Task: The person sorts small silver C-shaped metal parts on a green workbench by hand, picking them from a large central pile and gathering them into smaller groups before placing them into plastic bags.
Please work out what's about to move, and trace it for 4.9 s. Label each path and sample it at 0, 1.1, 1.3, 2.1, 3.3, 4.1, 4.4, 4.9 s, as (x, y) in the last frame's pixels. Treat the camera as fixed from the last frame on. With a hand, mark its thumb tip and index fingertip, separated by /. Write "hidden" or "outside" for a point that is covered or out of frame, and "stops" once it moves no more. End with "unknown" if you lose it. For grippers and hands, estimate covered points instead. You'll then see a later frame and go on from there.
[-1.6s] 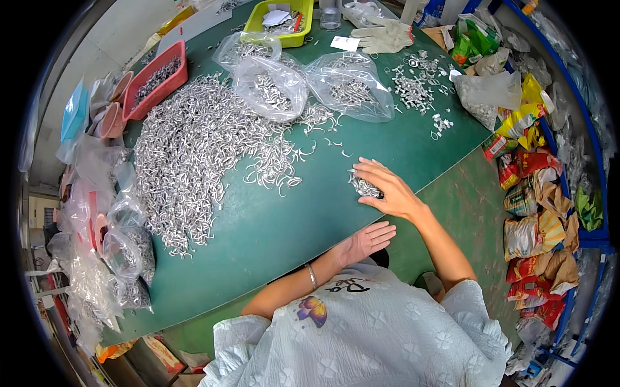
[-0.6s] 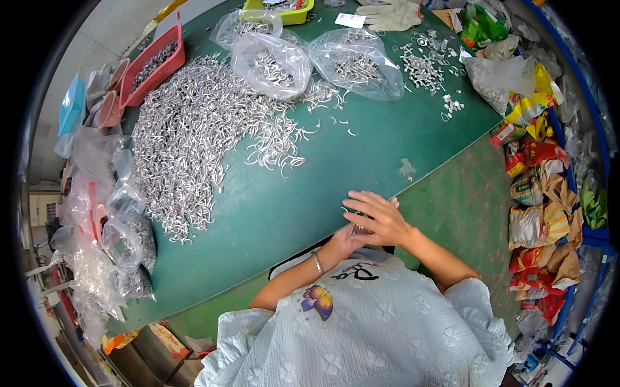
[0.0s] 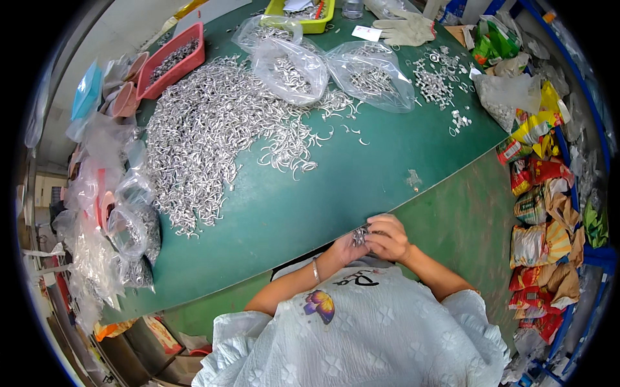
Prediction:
handful of silver metal parts: (360, 236) (283, 68) hidden hidden hidden hidden hidden hidden
clear plastic bag of metal parts: (290, 72) (300, 76) (302, 69) (308, 61) (302, 68) stops
clump of silver metal parts: hidden hidden hidden hidden hidden (261, 205) (244, 213) (198, 187)
clump of silver metal parts: hidden hidden hidden hidden hidden (279, 196) (291, 180) (269, 142)
left hand: (361, 218)/(378, 216) (271, 53)/(281, 48) (281, 41)/(293, 41) (279, 49)/(281, 44) (250, 158)/(234, 136) (269, 222)/(256, 193) (252, 222)/(241, 211) (194, 188)/(192, 181)
right hand: (369, 239)/(369, 234) (317, 69)/(326, 56) (329, 53)/(328, 47) (350, 48)/(347, 44) (269, 170)/(252, 133) (287, 206)/(274, 188) (284, 188)/(287, 175) (271, 135)/(265, 125)

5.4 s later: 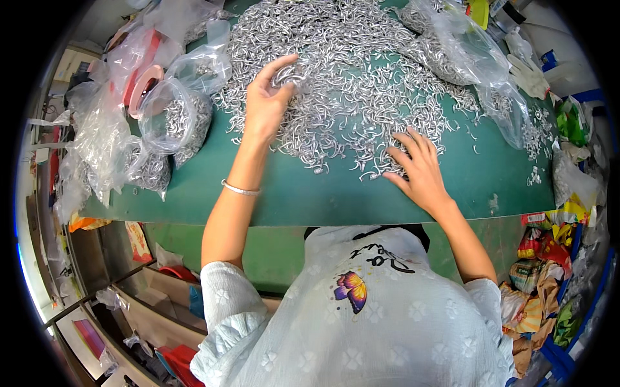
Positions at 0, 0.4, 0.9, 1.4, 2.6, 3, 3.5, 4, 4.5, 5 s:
left hand: (295, 80)/(295, 56) (291, 73)/(299, 49) (317, 130)/(315, 101) (323, 142)/(331, 122) (354, 164)/(367, 145) (393, 166)/(406, 150) (391, 158)/(406, 140) (411, 197)/(427, 186) (410, 209)/(427, 197) (397, 189)/(408, 170)
right hand: (389, 170)/(391, 147) (445, 137)/(439, 118) (428, 144)/(431, 130) (431, 172)/(432, 164) (480, 154)/(473, 144) (426, 173)/(432, 156) (479, 145)/(475, 133) (449, 182)/(454, 177) (447, 181)/(447, 175) (439, 196)/(446, 183)

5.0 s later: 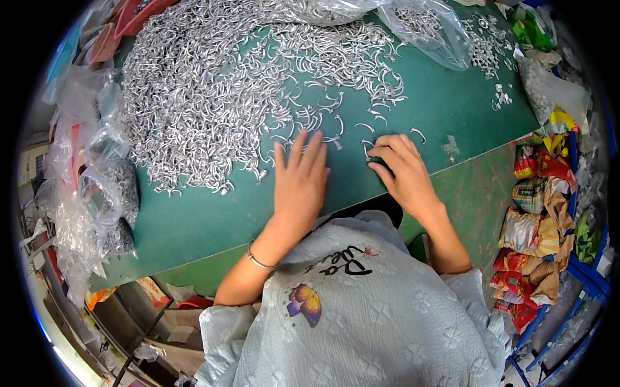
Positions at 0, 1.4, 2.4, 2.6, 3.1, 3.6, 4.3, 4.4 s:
small bunch of curved silver parts: hidden (343, 185) (229, 215) (212, 219) (210, 224) stops
silver C-shaped metal part: hidden hidden hidden hidden (360, 148) (342, 188) hidden hidden
left hand: (323, 171)/(327, 147) (342, 204)/(355, 184) (241, 219)/(242, 209) (222, 223)/(221, 212) (305, 192)/(302, 173) (335, 196)/(332, 179) (222, 219)/(219, 214) (221, 221)/(214, 213)
right hand: (375, 162)/(377, 145) (359, 154)/(350, 141) (428, 119)/(432, 109) (329, 137)/(331, 130) (366, 150)/(366, 148) (343, 179)/(329, 184) (348, 139)/(349, 128) (345, 147)/(348, 141)

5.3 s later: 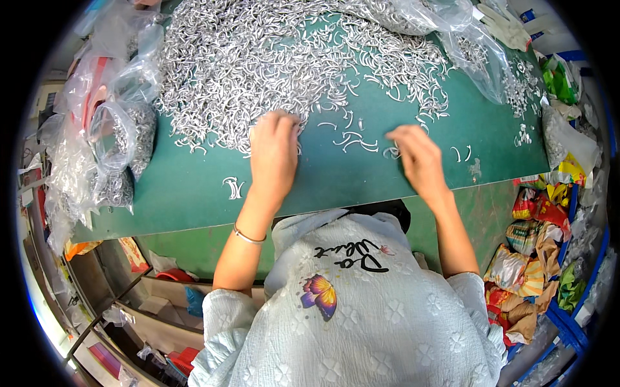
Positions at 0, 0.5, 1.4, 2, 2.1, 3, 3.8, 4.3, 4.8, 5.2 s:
left hand: (295, 129)/(296, 121) (296, 137)/(300, 122) (318, 191)/(322, 172) (338, 187)/(338, 173) (346, 190)/(345, 176) (336, 191)/(338, 181) (320, 190)/(321, 176) (277, 189)/(276, 177) (255, 180)/(250, 168) (323, 144)/(324, 125)
right hand: (400, 145)/(390, 136) (471, 155)/(477, 148) (407, 159)/(403, 144) (383, 162)/(388, 148) (386, 162)/(392, 146) (419, 166)/(422, 164) (354, 149)/(355, 142) (386, 140)/(388, 138) (355, 137)/(369, 131) (455, 148)/(461, 150)

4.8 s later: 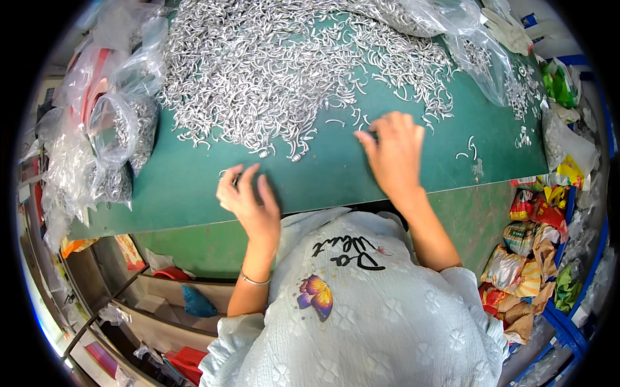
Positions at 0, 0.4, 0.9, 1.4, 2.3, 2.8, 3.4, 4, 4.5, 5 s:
left hand: (259, 178)/(254, 165) (329, 142)/(330, 123) (323, 141)/(322, 135) (388, 164)/(400, 150) (362, 144)/(370, 122) (343, 158)/(354, 138) (355, 190)/(355, 162) (347, 176)/(347, 149) (341, 178)/(342, 164) (283, 190)/(278, 182)
right hand: (360, 136)/(374, 130) (457, 148)/(462, 150) (363, 125)/(365, 118) (448, 144)/(447, 142) (431, 110)/(432, 97) (389, 121)/(393, 113) (368, 163)/(373, 152) (365, 164)/(365, 154) (368, 142)/(368, 132) (452, 148)/(459, 146)

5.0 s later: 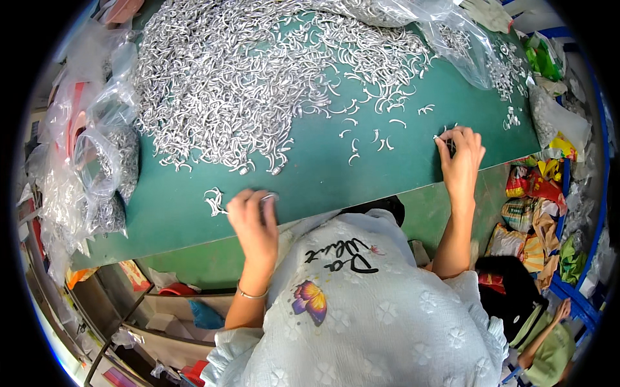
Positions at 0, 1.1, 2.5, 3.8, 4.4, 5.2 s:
left hand: (270, 200)/(263, 193) (328, 138)/(334, 129) (325, 171)/(331, 155) (330, 170)/(327, 149) (325, 194)/(325, 177) (294, 214)/(288, 193)
right hand: (438, 139)/(445, 136) (357, 160)/(352, 146) (395, 150)/(400, 143) (346, 171)/(349, 161) (347, 135)/(344, 120) (311, 199)/(303, 183)

